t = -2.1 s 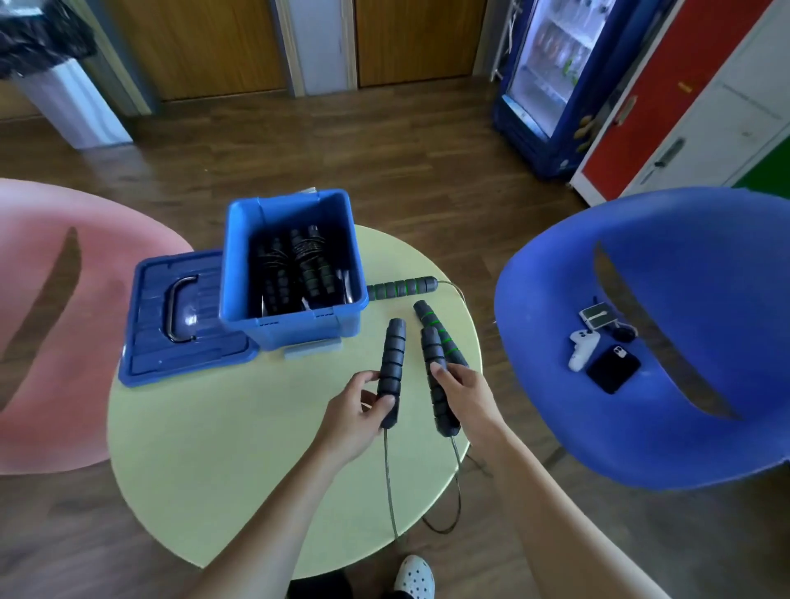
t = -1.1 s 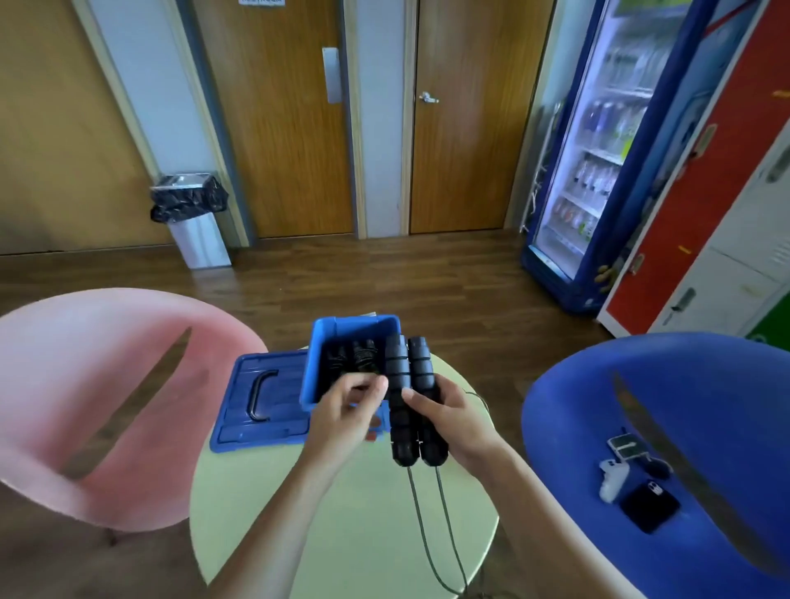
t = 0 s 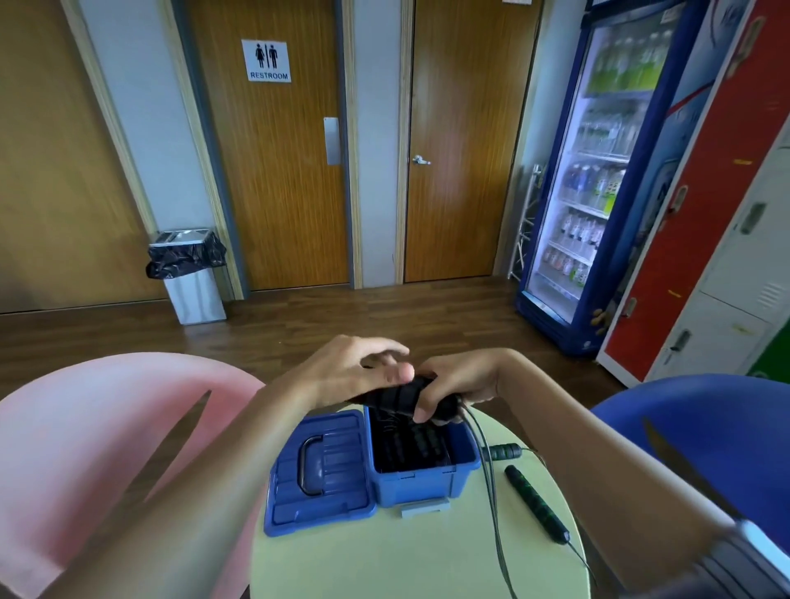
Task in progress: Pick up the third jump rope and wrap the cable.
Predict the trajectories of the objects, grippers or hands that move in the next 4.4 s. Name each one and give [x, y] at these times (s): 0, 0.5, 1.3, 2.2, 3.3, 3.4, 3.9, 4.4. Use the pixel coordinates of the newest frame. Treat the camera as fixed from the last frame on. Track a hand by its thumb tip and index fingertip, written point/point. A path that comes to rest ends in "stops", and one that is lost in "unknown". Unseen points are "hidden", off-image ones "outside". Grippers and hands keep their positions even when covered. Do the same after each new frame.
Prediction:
jump rope with black handles: [405, 396] [375, 367] [330, 293] [304, 297] [331, 312] [327, 328] [356, 344] [320, 289]
left hand: [414, 366]/[416, 353] [398, 418]/[381, 386] [326, 283]/[366, 292] [337, 300]/[343, 299] [356, 317]/[360, 335] [362, 341]/[350, 354] [390, 383]/[359, 372] [336, 342]/[345, 328]
right hand: [416, 421]/[409, 415] [388, 308]/[384, 372] [340, 327]/[345, 391] [381, 354]/[393, 400] [400, 333]/[422, 375] [401, 342]/[426, 376] [325, 314]/[336, 306] [361, 280]/[368, 303]

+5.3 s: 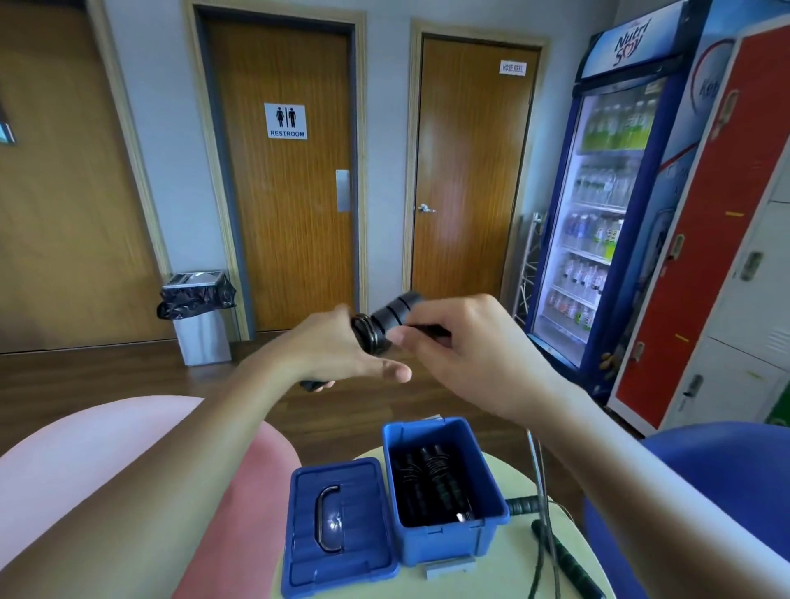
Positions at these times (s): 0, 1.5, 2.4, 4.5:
jump rope with black handles: [373, 333] [348, 313] [362, 310] [341, 299]
left hand: [416, 376]/[367, 341] [392, 355]/[345, 314] [372, 297]/[407, 305] [342, 265]/[348, 282]
right hand: [392, 326]/[410, 351] [395, 328]/[416, 358] [396, 308]/[406, 351] [405, 320]/[408, 381]

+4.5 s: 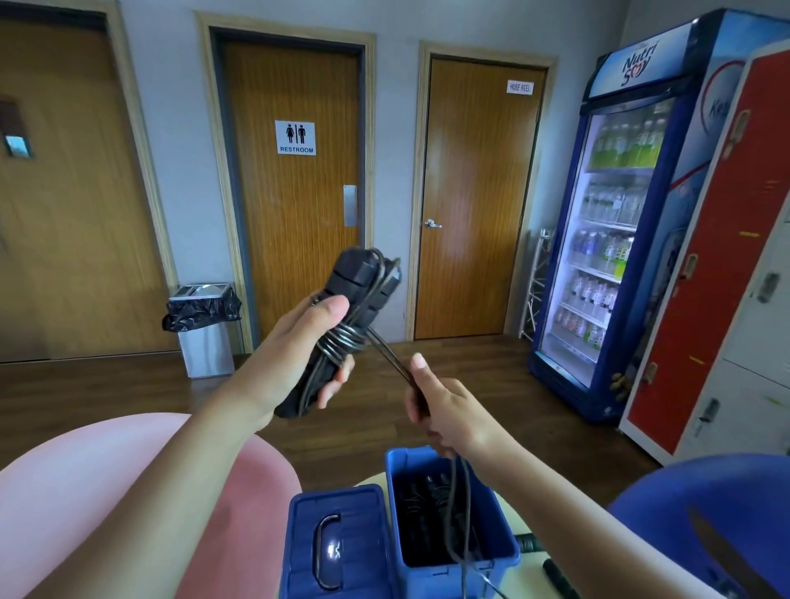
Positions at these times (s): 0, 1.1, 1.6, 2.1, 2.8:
jump rope with black handles: [344, 330] [382, 354] [345, 338] [407, 410] [411, 417]
left hand: [346, 295]/[352, 310] [389, 373]/[414, 312] [390, 370]/[339, 329] [451, 452]/[406, 399] [428, 447]/[445, 370]
right hand: [412, 352]/[415, 419] [384, 350]/[387, 375] [405, 406]/[416, 420] [374, 391]/[388, 371] [411, 315]/[427, 352]

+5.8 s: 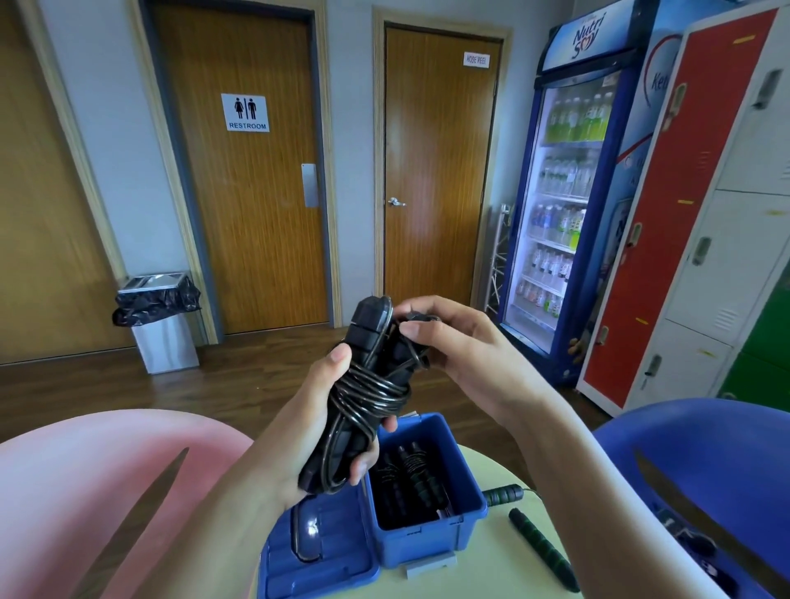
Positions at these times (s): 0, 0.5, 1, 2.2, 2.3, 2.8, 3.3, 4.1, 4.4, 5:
jump rope with black handles: [363, 390] [371, 371] [363, 352] [368, 364] [368, 364] [375, 357] [371, 356] [376, 365] [401, 364] [436, 400]
left hand: [347, 343]/[362, 371] [357, 318]/[408, 330] [354, 297]/[386, 328] [407, 407]/[360, 329] [405, 407]/[362, 325] [387, 371]/[376, 304] [334, 308]/[325, 336] [337, 322]/[336, 356] [369, 324]/[366, 359] [403, 390]/[415, 407]
right hand: [399, 332]/[388, 324] [382, 345]/[371, 347] [393, 339]/[408, 347] [382, 298]/[387, 346] [385, 299]/[392, 342] [399, 296]/[400, 329] [405, 295]/[409, 314] [428, 321]/[428, 349] [447, 315]/[449, 348] [444, 389]/[444, 387]

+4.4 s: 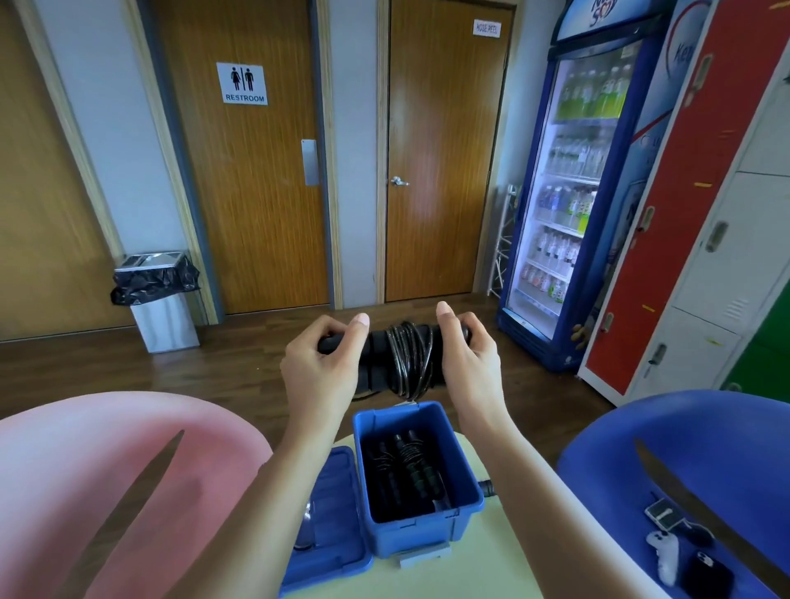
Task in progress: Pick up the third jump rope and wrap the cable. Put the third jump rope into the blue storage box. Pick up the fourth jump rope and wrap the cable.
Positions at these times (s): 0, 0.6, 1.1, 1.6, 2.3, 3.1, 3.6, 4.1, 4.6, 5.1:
jump rope with black handles: [395, 358] [436, 392] [413, 435] [390, 475] [389, 478] stops
jump rope with green-striped handles: [488, 488] [488, 488] [488, 488] [488, 488] [488, 488] [488, 488] [488, 488] [488, 488] [527, 504] [572, 498]
left hand: [361, 313]/[357, 352] [399, 382]/[411, 400] [393, 437]/[396, 444] [365, 485]/[352, 463] [369, 490]/[358, 471] [372, 498]/[355, 479] [475, 511]/[475, 511] [555, 531]/[512, 530] [548, 536]/[517, 528] [552, 529]/[529, 516]
right hand: [447, 305]/[448, 341] [442, 382]/[442, 379] [414, 424]/[411, 424] [383, 472]/[388, 456] [381, 483]/[402, 448] [390, 494]/[408, 456] [514, 463]/[517, 458] [517, 484]/[515, 468] [494, 493]/[490, 483] [564, 510]/[558, 513]

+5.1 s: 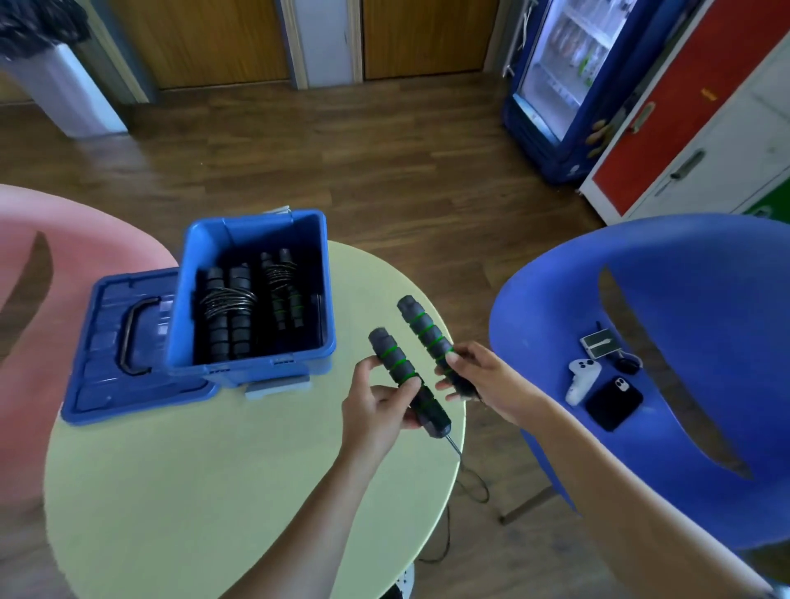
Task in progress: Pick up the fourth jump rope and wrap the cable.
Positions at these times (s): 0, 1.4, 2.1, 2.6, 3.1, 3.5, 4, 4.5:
jump rope with green-striped handles: [423, 364] [163, 246] outside hidden hidden hidden hidden hidden
left hand: [416, 381]/[395, 363] [116, 274]/[96, 141] outside unknown
right hand: [445, 357]/[441, 359] [201, 279]/[192, 270] outside unknown

